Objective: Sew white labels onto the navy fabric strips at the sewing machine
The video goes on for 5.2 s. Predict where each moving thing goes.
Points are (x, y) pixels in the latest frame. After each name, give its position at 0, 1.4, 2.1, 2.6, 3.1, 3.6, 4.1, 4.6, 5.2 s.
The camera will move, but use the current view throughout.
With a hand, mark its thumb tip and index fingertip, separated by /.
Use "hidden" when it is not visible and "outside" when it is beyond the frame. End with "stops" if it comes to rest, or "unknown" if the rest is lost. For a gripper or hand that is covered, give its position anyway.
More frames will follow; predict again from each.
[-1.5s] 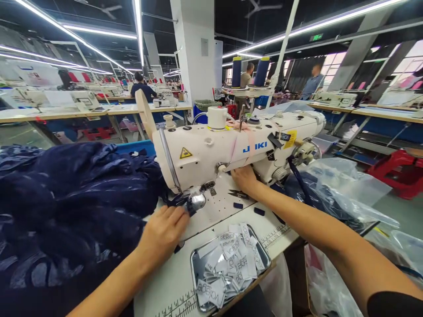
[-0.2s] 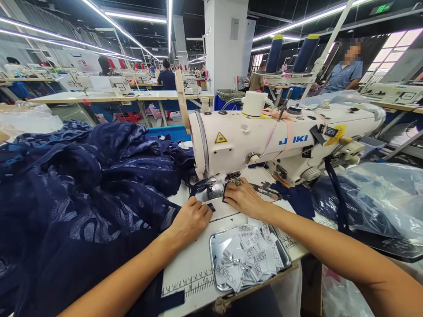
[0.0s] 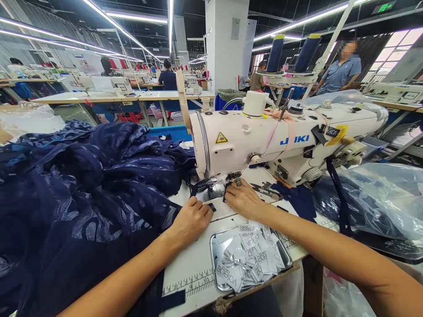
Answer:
navy fabric strip: (211, 208) (211, 206) (215, 196) (215, 197) (215, 196) (214, 194) (204, 197) (209, 193) (213, 193)
small navy fabric piece: (225, 197) (214, 204) hidden hidden hidden hidden hidden hidden hidden
left hand: (208, 210)/(206, 214) (206, 213)/(204, 216) (215, 208)/(219, 209) (215, 207)/(219, 208) (215, 206)/(218, 205) (214, 203)/(218, 202) (189, 201)/(197, 199) (208, 200)/(210, 201) (210, 201)/(212, 202)
right hand: (226, 197)/(229, 201) (221, 212)/(215, 212) (227, 196)/(215, 196) (225, 195)/(214, 194) (224, 193)/(213, 192) (222, 192)/(213, 192) (221, 204)/(214, 197) (219, 203)/(212, 197) (222, 196)/(215, 197)

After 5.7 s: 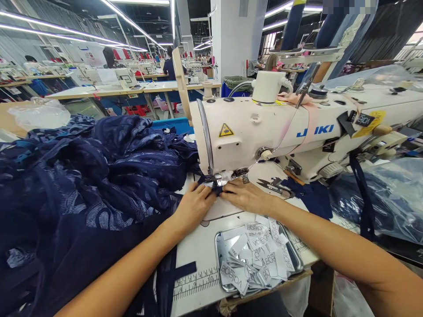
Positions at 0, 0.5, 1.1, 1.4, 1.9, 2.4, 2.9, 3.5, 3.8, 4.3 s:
navy fabric strip: (216, 189) (216, 189) (216, 187) (214, 187) (216, 187) (224, 189) (221, 189) (219, 189) (219, 189) (224, 185)
left hand: (210, 196)/(211, 198) (205, 204)/(219, 198) (202, 203)/(217, 197) (200, 202)/(215, 195) (202, 194)/(205, 192) (203, 189)/(210, 183) (203, 188)/(209, 183) (205, 186)/(209, 184) (206, 185)/(209, 183) (194, 193)/(200, 189)
right hand: (227, 196)/(221, 197) (228, 198)/(219, 197) (227, 197)/(218, 195) (224, 197)/(218, 193) (225, 191)/(220, 181) (238, 199)/(231, 196) (234, 197)/(230, 199) (233, 199)/(226, 198) (230, 197)/(225, 197) (237, 189)/(232, 186)

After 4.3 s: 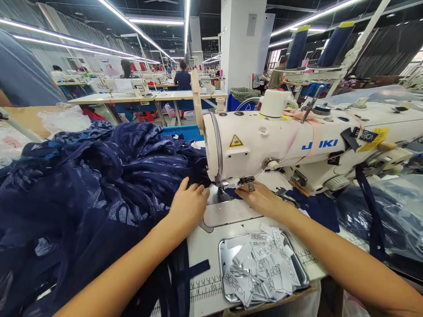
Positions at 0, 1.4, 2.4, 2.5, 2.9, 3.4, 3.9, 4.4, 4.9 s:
navy fabric strip: hidden (217, 228) (227, 212) (226, 212) (225, 212) (225, 213) (226, 207) (225, 210) (223, 213)
white printed label: hidden hidden (277, 235) (280, 232) (230, 225) (227, 221) hidden hidden hidden
small navy fabric piece: hidden hidden hidden hidden hidden hidden hidden (274, 172) (236, 209)
left hand: (200, 198)/(206, 194) (209, 216)/(208, 220) (235, 216)/(231, 219) (236, 217)/(232, 218) (237, 221)/(233, 221) (239, 221)/(234, 222) (223, 209)/(224, 214) (221, 213)/(219, 219) (219, 216)/(217, 222)
right hand: (243, 197)/(237, 194) (229, 211)/(222, 195) (278, 227)/(279, 229) (279, 221)/(282, 226) (237, 216)/(240, 217) (229, 212)/(232, 210) (261, 164)/(251, 161) (278, 179)/(268, 177) (238, 208)/(232, 207)

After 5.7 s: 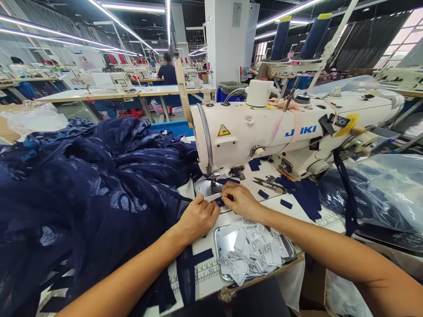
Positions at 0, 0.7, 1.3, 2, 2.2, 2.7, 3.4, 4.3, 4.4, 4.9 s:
navy fabric strip: (218, 203) (219, 203) (218, 194) (220, 194) (220, 194) (220, 194) (219, 193) (216, 192) (216, 192) (206, 191)
left hand: (215, 207)/(214, 208) (215, 207)/(213, 212) (214, 209)/(219, 208) (218, 204)/(222, 203) (218, 204)/(222, 203) (218, 203)/(222, 203) (218, 202)/(221, 200) (212, 207)/(217, 203) (208, 208)/(215, 204) (194, 194)/(201, 193)
right hand: (224, 197)/(225, 203) (225, 206)/(221, 209) (228, 194)/(219, 195) (228, 189)/(216, 189) (228, 189)/(216, 189) (225, 191)/(216, 191) (225, 189)/(216, 188) (225, 187)/(217, 185) (225, 188)/(218, 186) (221, 200)/(215, 194)

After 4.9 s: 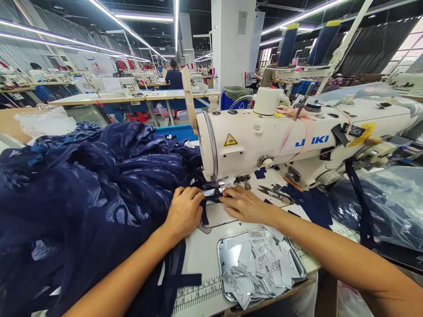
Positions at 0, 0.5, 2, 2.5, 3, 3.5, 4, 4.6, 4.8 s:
navy fabric strip: (210, 199) (217, 197) (217, 198) (218, 197) (215, 195) (209, 195) (217, 194) stops
left hand: (197, 202)/(205, 201) (217, 205)/(219, 196) (213, 202)/(217, 200) (215, 201)/(210, 201) (205, 210)/(216, 202) (196, 197)/(206, 192) (214, 201)/(216, 202) (196, 208)/(218, 202) (196, 209)/(218, 201)
right hand: (225, 208)/(219, 202) (228, 205)/(222, 200) (228, 204)/(222, 201) (228, 203)/(222, 200) (226, 205)/(220, 199) (225, 206)/(218, 199) (228, 200)/(220, 200) (227, 204)/(220, 201) (228, 204)/(220, 200)

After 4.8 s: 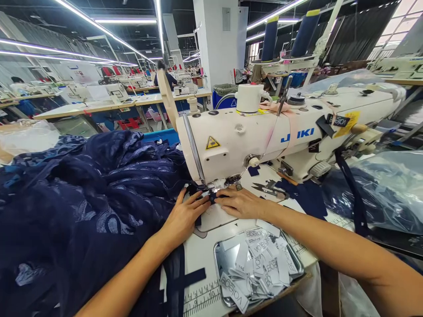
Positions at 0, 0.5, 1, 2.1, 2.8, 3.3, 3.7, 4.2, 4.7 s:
navy fabric strip: (211, 196) (211, 195) (214, 196) (216, 196) (214, 195) (220, 194) (224, 192) (226, 190) (226, 190)
navy fabric strip: hidden hidden hidden (193, 265) (193, 265) (193, 265) (193, 265) (231, 216) (224, 209)
left hand: (190, 214)/(212, 204) (189, 207)/(210, 200) (208, 206)/(201, 201) (202, 198)/(205, 193) (202, 196)/(205, 191) (171, 238)/(179, 238) (162, 264)/(173, 270) (220, 207)/(226, 211) (223, 206)/(217, 212)
right hand: (222, 206)/(214, 203) (221, 207)/(213, 198) (219, 201)/(218, 190) (228, 204)/(226, 207) (228, 201)/(225, 204) (228, 199)/(229, 195) (233, 187)/(236, 191) (268, 203)/(268, 206) (268, 243)/(262, 234)

